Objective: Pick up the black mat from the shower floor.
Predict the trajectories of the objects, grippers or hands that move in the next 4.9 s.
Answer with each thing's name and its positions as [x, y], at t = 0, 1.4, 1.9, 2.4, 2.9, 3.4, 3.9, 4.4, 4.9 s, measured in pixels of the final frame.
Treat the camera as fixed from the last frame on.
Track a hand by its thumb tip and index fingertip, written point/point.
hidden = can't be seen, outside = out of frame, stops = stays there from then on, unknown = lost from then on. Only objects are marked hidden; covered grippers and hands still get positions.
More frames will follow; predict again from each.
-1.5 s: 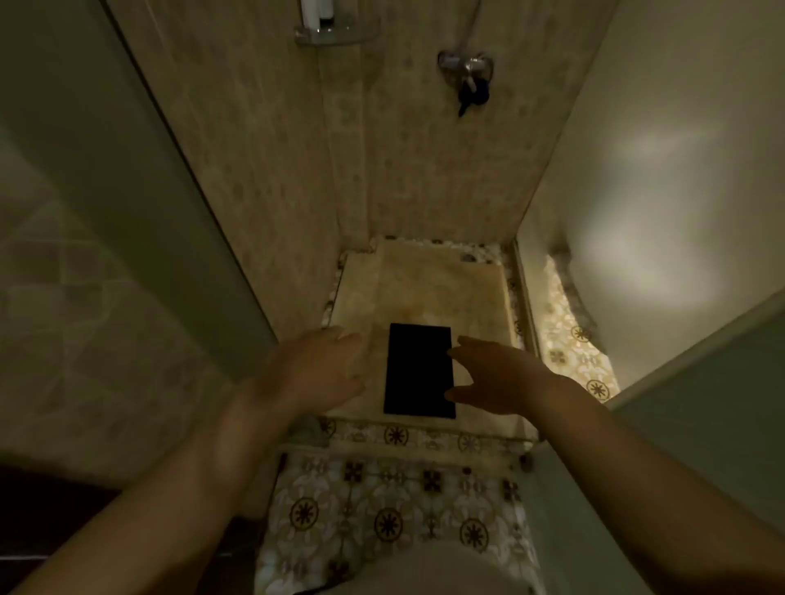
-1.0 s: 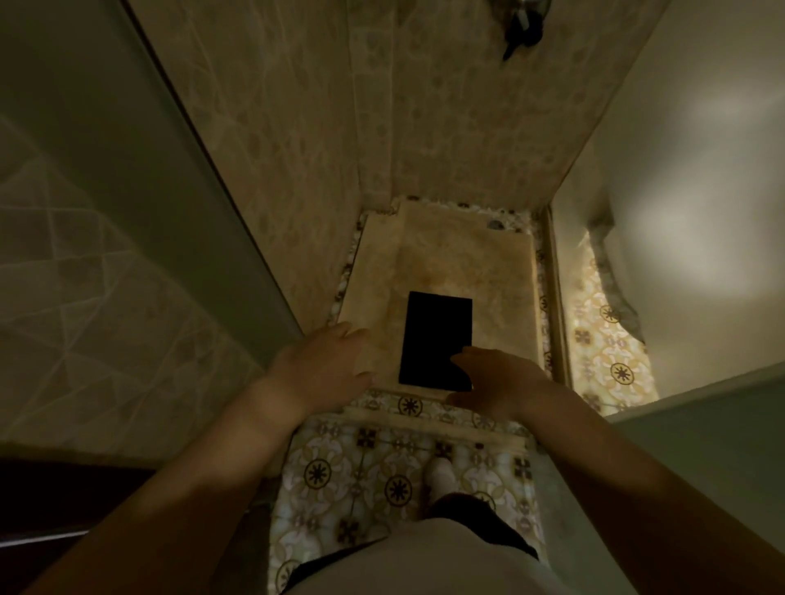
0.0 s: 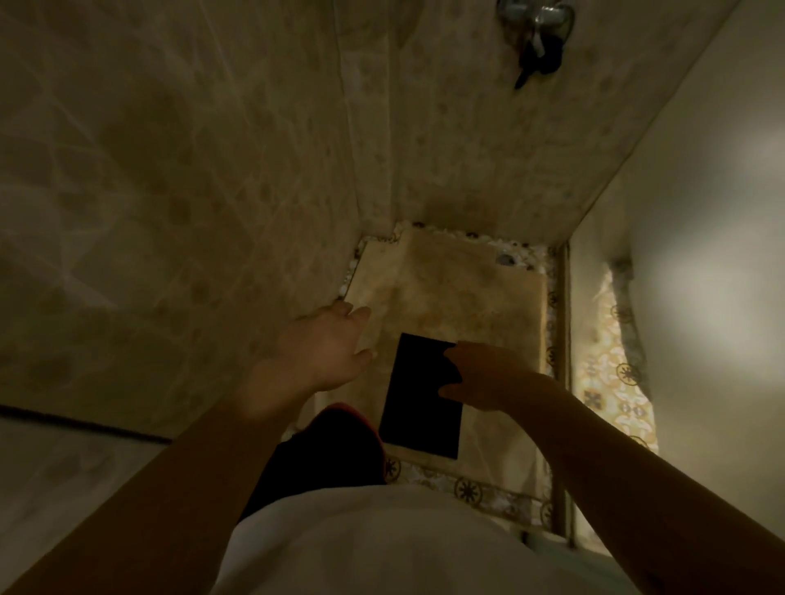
left hand: [377, 349]/[368, 306] [364, 128]/[367, 108] [409, 92]/[419, 77] [474, 93]/[489, 94] [508, 122]/[528, 128] [552, 153]/[578, 169] [565, 186]/[576, 211] [531, 186]/[527, 212] [505, 198]/[502, 226]
right hand: [437, 387]/[445, 349] [396, 166]/[411, 160] [428, 134]/[444, 132] [467, 128]/[486, 142] [493, 151]/[509, 170] [526, 180]/[535, 208] [514, 196]/[504, 214] [484, 186]/[468, 208] [457, 199]/[442, 220]

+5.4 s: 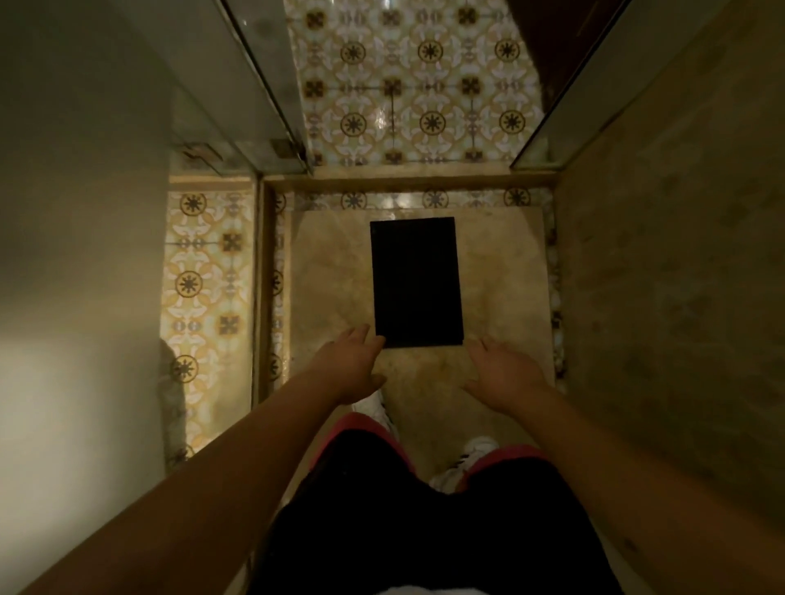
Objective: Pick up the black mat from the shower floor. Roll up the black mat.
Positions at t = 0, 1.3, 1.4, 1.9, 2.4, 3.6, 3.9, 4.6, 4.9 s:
left hand: [386, 374]/[382, 329] [390, 345]/[397, 336] [387, 345]/[398, 335] [388, 340]/[399, 331] [391, 338]/[398, 325] [391, 330]/[401, 324] [392, 329]/[404, 320] [397, 344]/[399, 320] [402, 346]/[399, 317]
right hand: [457, 379]/[465, 333] [438, 342]/[435, 326] [437, 340]/[436, 328] [438, 329]/[438, 329] [437, 329]/[437, 327] [440, 333]/[436, 328] [439, 331]/[435, 324] [438, 325]/[437, 320] [445, 328]/[441, 324]

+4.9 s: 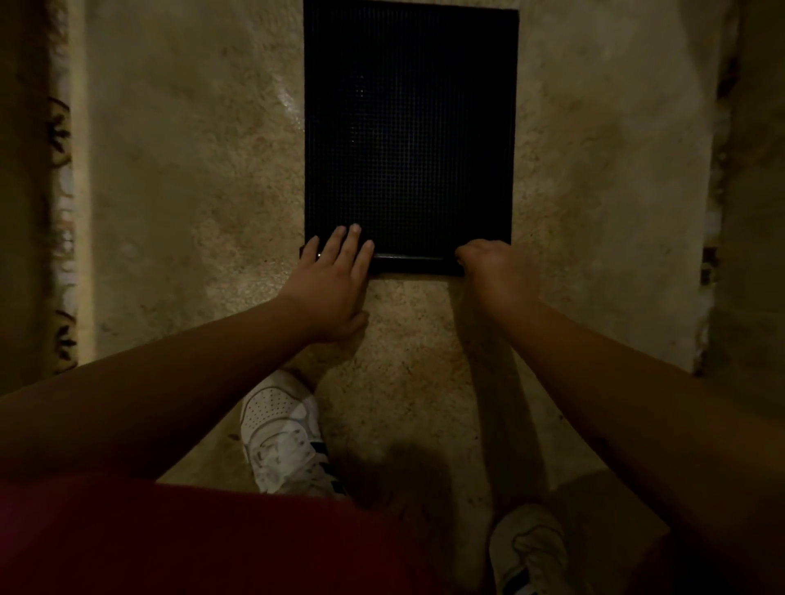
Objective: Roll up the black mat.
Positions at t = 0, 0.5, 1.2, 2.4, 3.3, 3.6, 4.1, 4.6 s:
black rubber mat: [410, 140] [410, 134] [410, 152] [412, 145] [413, 150] [403, 178] [404, 172] [404, 163]
left hand: [371, 309]/[366, 237] [374, 282]/[361, 214] [352, 270]/[350, 248] [351, 264]/[358, 218] [361, 251]/[357, 213] [358, 276]/[364, 239] [369, 269]/[355, 214] [389, 280]/[378, 200]
right hand: [476, 270]/[465, 261] [473, 259]/[460, 230] [453, 275]/[453, 256] [435, 259]/[453, 213] [445, 251]/[447, 221] [444, 271]/[439, 237] [421, 285]/[450, 212] [410, 249]/[450, 174]

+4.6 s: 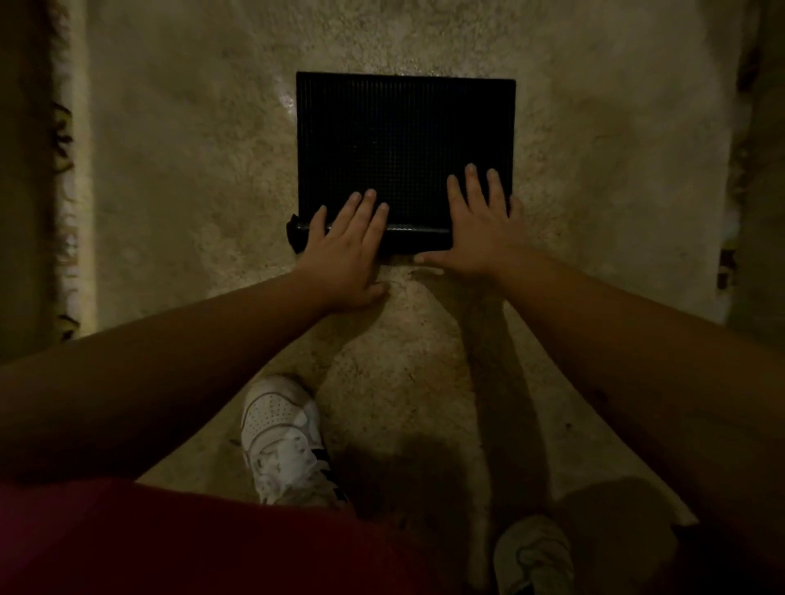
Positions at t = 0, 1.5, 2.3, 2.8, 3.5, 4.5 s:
black rubber mat: [406, 166] [398, 200] [410, 201] [409, 192] [402, 221] [403, 237]
left hand: [391, 285]/[380, 204] [391, 315]/[394, 232] [395, 274]/[392, 195] [381, 269]/[379, 190] [376, 265]/[370, 217] [375, 268]/[382, 212]
right hand: [412, 254]/[454, 176] [440, 275]/[447, 242] [414, 282]/[452, 209] [422, 267]/[450, 197] [431, 272]/[443, 228] [428, 268]/[439, 223]

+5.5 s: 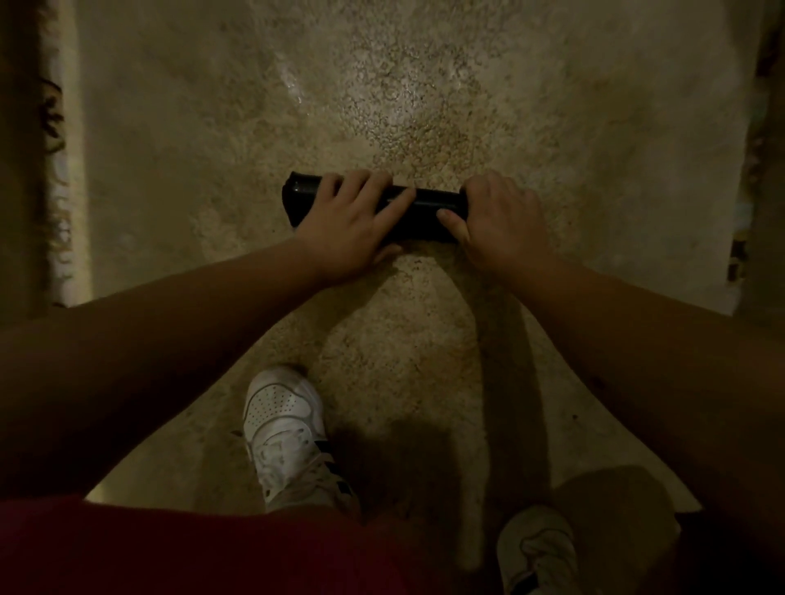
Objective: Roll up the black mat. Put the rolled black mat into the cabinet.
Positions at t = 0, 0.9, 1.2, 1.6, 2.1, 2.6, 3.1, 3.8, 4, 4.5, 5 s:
black rubber mat: [405, 212] [418, 184] [419, 168] [423, 163] [408, 154] [394, 184] [395, 163] hidden hidden hidden hidden
left hand: [398, 243]/[403, 184] [380, 209]/[394, 148] [375, 189]/[378, 130] [369, 186]/[370, 135] [331, 179]/[320, 123] [296, 188]/[292, 152] [286, 145]/[298, 131] unknown
right hand: [444, 211]/[472, 201] [464, 233]/[487, 163] [472, 209]/[493, 160] [481, 203]/[501, 140] [487, 201]/[494, 136] [484, 213]/[492, 162] [496, 179]/[496, 158] unknown

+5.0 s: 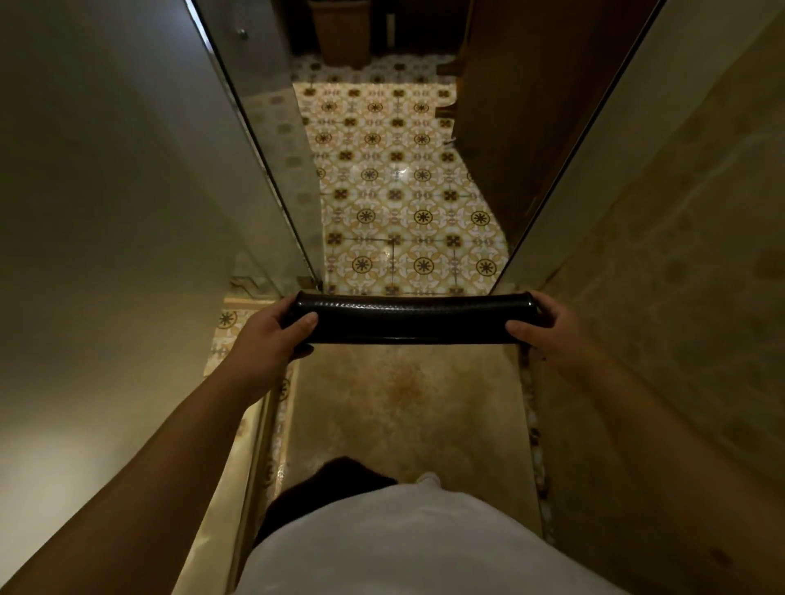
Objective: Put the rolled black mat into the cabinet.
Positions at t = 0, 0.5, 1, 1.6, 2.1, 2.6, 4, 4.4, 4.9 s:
black rubber mat: [415, 319] [398, 222] [384, 144] [417, 82] [416, 47] [391, 13] outside outside outside
left hand: [311, 315]/[318, 296] [315, 218]/[323, 202] [311, 135]/[317, 123] [356, 76]/[359, 69] [359, 48]/[358, 50] [342, 13]/[342, 15] outside outside outside
right hand: [504, 326]/[512, 300] [473, 227]/[483, 213] [447, 148]/[461, 137] [473, 80]/[478, 75] [467, 41]/[469, 26] [434, 11]/outside outside outside outside

